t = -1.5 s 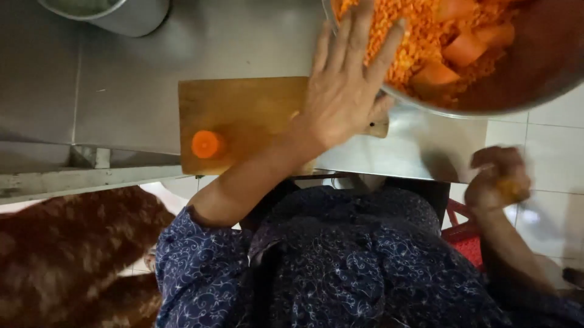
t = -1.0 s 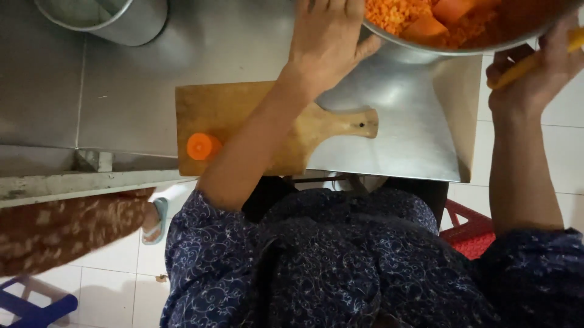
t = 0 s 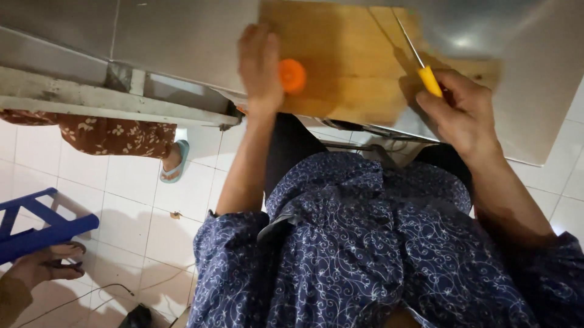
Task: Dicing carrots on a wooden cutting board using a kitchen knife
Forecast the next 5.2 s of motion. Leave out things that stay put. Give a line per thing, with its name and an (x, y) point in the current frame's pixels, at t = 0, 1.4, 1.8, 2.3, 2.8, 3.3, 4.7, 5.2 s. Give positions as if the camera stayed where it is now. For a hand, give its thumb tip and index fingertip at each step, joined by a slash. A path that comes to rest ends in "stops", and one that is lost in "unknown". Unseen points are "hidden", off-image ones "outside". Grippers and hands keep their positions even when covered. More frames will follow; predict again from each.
wooden cutting board: (342, 62) (374, 73) stops
yellow-handled knife: (420, 64) (400, 101) (408, 95) (385, 109) (378, 109) (382, 111) (383, 104) (388, 103)
peeled carrot piece: (291, 76) (383, 74) (378, 74) (388, 70) (392, 66) (379, 71) (372, 82) (370, 83)
left hand: (270, 39)/(265, 24) (368, 95)/(372, 76) (367, 95)/(371, 75) (368, 92)/(371, 75) (365, 92)/(370, 74) (364, 90)/(372, 76) (360, 94)/(368, 80) (360, 97)/(367, 80)
right hand: (422, 96)/(424, 76) (410, 132)/(402, 134) (413, 129)/(408, 129) (389, 139)/(407, 132) (379, 137)/(406, 132) (380, 140)/(404, 136) (383, 137)/(403, 127) (385, 136)/(410, 123)

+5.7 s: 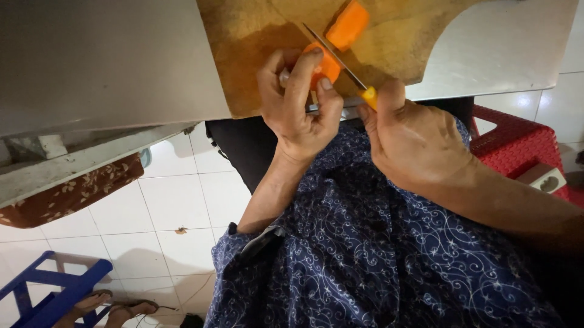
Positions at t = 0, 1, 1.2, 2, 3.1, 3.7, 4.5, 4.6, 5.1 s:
yellow-handled knife: (351, 75) (357, 59) (354, 77) (343, 71) (356, 59) (351, 80) (341, 74) (340, 71) (354, 80)
right hand: (360, 114)/(385, 92) (367, 96)/(376, 87) (365, 117)/(384, 95) (366, 106)/(381, 85) (370, 101)/(381, 86) (366, 117)/(395, 86) (366, 110)/(370, 98) (369, 109)/(369, 97) (365, 117)/(388, 89)

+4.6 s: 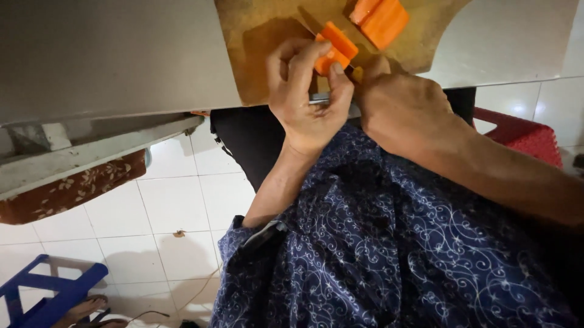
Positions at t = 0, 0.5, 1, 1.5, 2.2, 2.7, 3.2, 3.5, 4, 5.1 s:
yellow-handled knife: (349, 64) (362, 71) (355, 72) (346, 66) (366, 59) (358, 78) (345, 72) (356, 75) (354, 79) (346, 75)
peeled carrot piece: (331, 56) (333, 59) (329, 64) (329, 60) (329, 60) (327, 66) (330, 65) (327, 66) (321, 63) (323, 69)
left hand: (329, 66)/(328, 46) (331, 66)/(329, 53) (331, 67)/(326, 54) (330, 65)/(324, 51) (331, 65)/(328, 57) (327, 69)/(324, 61) (325, 70)/(325, 61) (327, 68)/(323, 59) (325, 67)/(310, 60) (324, 73)/(311, 65)
right hand: (376, 101)/(376, 91) (374, 107)/(396, 81) (368, 101)/(399, 88) (373, 102)/(385, 95) (381, 97)/(401, 76) (369, 108)/(404, 82) (376, 106)/(385, 98) (373, 99)/(389, 96) (368, 116)/(392, 94) (374, 109)/(387, 90)

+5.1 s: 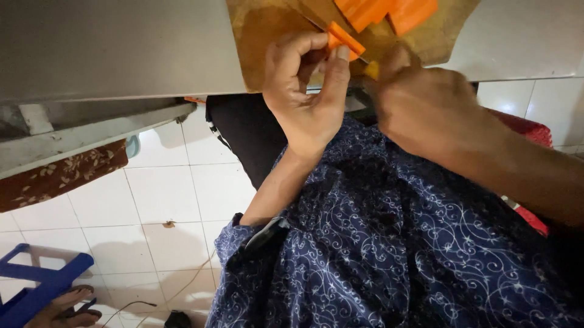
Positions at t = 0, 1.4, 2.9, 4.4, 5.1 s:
yellow-handled knife: (358, 56) (367, 61) (387, 25) (345, 41) (354, 54)
peeled carrot piece: (341, 46) (334, 44) (324, 39) (330, 44) (330, 46)
left hand: (342, 50)/(327, 41) (336, 49)/(325, 45) (327, 58)/(327, 5) (335, 57)/(325, 27) (336, 61)/(323, 34)
right hand: (387, 94)/(401, 75) (385, 96)/(424, 68) (407, 62)/(403, 36) (377, 88)/(377, 79) (378, 87)/(394, 79)

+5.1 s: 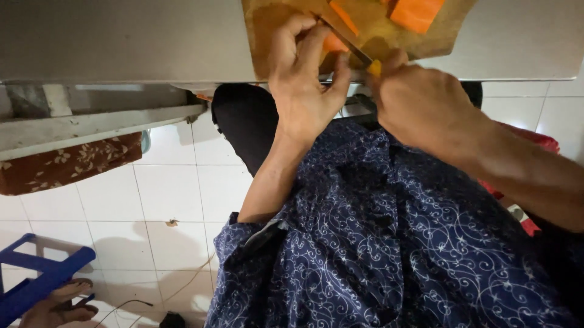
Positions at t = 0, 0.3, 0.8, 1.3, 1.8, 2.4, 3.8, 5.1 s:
yellow-handled knife: (357, 52) (353, 42) (353, 50) (349, 53) (349, 57) (372, 17) (397, 30) (402, 36)
peeled carrot piece: (333, 41) (330, 36) (329, 41) (326, 42) (324, 45) (334, 25) (342, 18) (340, 19)
left hand: (338, 55)/(327, 28) (337, 54)/(323, 32) (333, 56)/(323, 31) (333, 59)/(318, 30) (331, 57)/(316, 35) (312, 56)/outside (335, 36)/(333, 18) (323, 30)/(321, 30)
right hand: (379, 84)/(395, 77) (365, 74)/(370, 59) (376, 84)/(387, 80) (358, 83)/(388, 77) (378, 87)/(386, 67) (381, 53)/(395, 52) (410, 67)/(427, 44) (418, 74)/(435, 54)

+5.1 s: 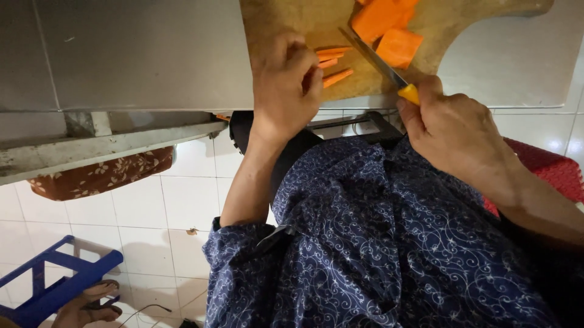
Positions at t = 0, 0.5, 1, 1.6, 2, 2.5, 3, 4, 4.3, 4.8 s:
yellow-handled knife: (388, 71) (388, 71) (391, 79) (392, 79) (390, 73) (389, 71) (365, 106) (374, 83) (374, 91) (350, 78)
peeled carrot piece: (328, 60) (325, 64) (337, 67) (345, 62) (345, 58) (345, 53) (314, 43) (325, 73) (321, 74) (320, 73)
thin carrot stick: (334, 50) (329, 33) (326, 23) (326, 23) (326, 23) (326, 23) (326, 23) (326, 23) (326, 23) hidden
thin carrot stick: hidden (327, 56) (328, 57) (321, 31) stops
left hand: (314, 70)/(312, 70) (302, 63)/(315, 40) (326, 82)/(324, 69) (340, 90)/(332, 67) (328, 81)/(329, 70) (331, 64)/(330, 57) (297, 56)/(305, 42) (310, 88)/(311, 71) (305, 82)/(313, 64) (301, 74)/(313, 70)
right hand: (402, 105)/(420, 86) (402, 105)/(420, 88) (407, 111)/(426, 102) (405, 107)/(427, 111) (401, 101)/(425, 112) (402, 100)/(422, 107) (387, 131)/(395, 128) (392, 111)/(411, 113) (391, 115)/(412, 120) (372, 96)/(393, 83)

